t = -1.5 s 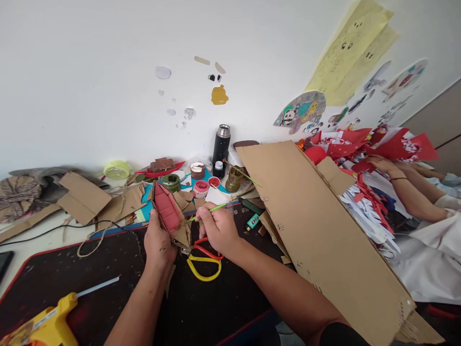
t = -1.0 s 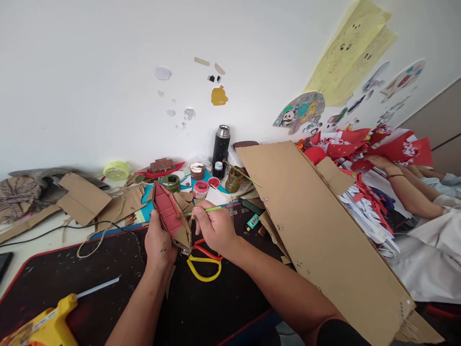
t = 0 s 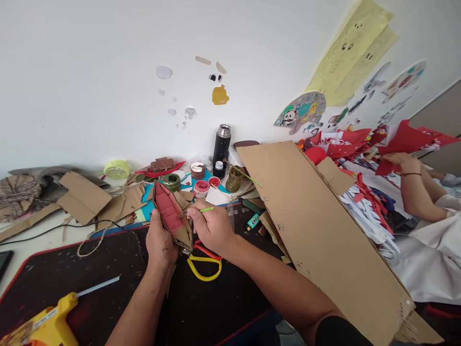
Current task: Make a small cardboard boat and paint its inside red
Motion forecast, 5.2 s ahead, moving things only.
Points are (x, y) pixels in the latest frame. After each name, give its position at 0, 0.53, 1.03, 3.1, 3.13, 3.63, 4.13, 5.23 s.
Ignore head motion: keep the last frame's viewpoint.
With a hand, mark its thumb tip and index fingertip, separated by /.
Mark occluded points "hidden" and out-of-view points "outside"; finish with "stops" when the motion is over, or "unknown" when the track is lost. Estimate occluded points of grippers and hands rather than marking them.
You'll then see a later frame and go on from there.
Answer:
thin green paintbrush: (197, 212) (204, 219) (199, 215) (207, 221) (207, 220) (207, 219) (206, 221) (230, 188)
left hand: (155, 210)/(167, 205) (153, 209)/(165, 205) (157, 210)/(169, 206) (150, 210)/(161, 212) (149, 210)/(161, 212) unknown
right hand: (187, 208)/(184, 219) (194, 215)/(191, 230) (189, 211)/(187, 226) (198, 215)/(195, 232) (199, 215)/(196, 231) (199, 214)/(196, 229) (198, 219)/(194, 233) (225, 182)/(217, 195)

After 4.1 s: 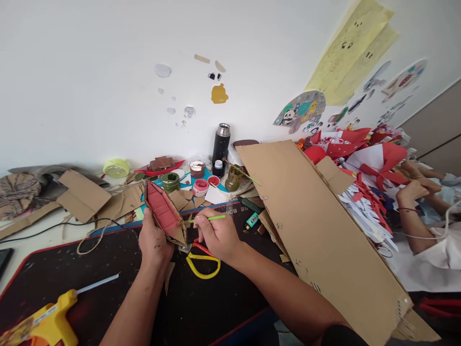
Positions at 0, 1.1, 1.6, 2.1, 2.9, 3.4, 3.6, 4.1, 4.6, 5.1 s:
thin green paintbrush: (205, 219) (229, 186) (213, 174) (211, 177) (214, 171) (222, 174) (228, 179) (209, 210) (207, 213) (206, 216)
right hand: (196, 217)/(193, 231) (224, 180)/(216, 193) (204, 172)/(205, 182) (201, 176)/(204, 183) (206, 167)/(207, 177) (218, 165)/(216, 179) (222, 169)/(218, 186) (201, 206)/(198, 221) (201, 208)/(198, 223) (200, 210)/(197, 226)

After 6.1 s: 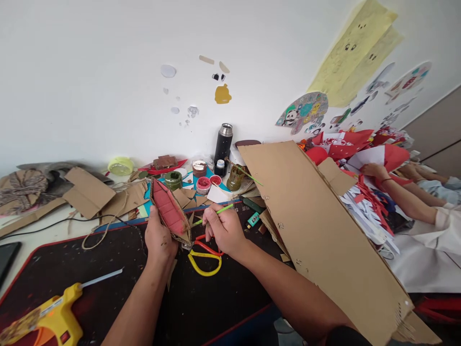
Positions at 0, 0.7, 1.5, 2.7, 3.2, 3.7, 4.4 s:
thin green paintbrush: (212, 214) (205, 216) (210, 220) (209, 218) (205, 220) (204, 218) (206, 224)
right hand: (206, 208)/(202, 225) (198, 213)/(194, 226) (202, 215)/(197, 230) (202, 212)/(198, 226) (196, 217)/(193, 229) (196, 215)/(193, 227) (198, 219)/(196, 236)

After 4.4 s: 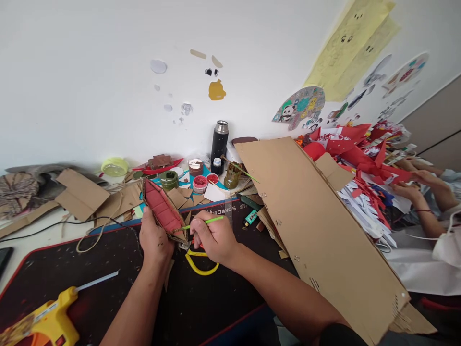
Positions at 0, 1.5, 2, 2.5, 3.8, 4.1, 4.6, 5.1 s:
right hand: (194, 219)/(193, 235) (200, 213)/(198, 230) (199, 215)/(198, 232) (201, 212)/(199, 228) (197, 213)/(196, 230) (197, 212)/(196, 227) (194, 214)/(194, 231) (193, 210)/(190, 226)

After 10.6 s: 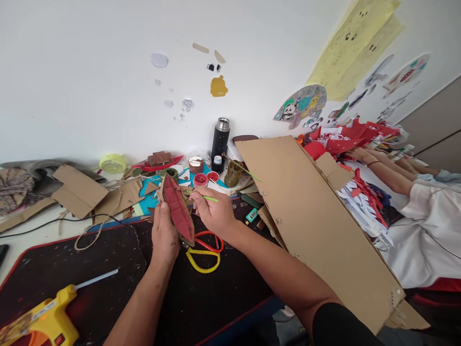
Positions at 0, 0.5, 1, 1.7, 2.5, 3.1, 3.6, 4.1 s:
thin green paintbrush: (201, 197) (197, 199) (201, 197) (198, 188) (198, 191) (200, 180) (200, 192) (201, 180)
left hand: (162, 202)/(172, 197) (170, 200)/(171, 192) (166, 201)/(172, 197) (172, 200)/(172, 191) (169, 202)/(173, 192) (172, 201)/(174, 193) (168, 204)/(175, 196) (172, 203)/(177, 194)
right hand: (191, 193)/(187, 202) (188, 195)/(185, 203) (191, 194)/(187, 204) (188, 184)/(184, 192) (188, 187)/(185, 196) (190, 175)/(185, 185) (190, 187)/(186, 195) (191, 174)/(188, 186)

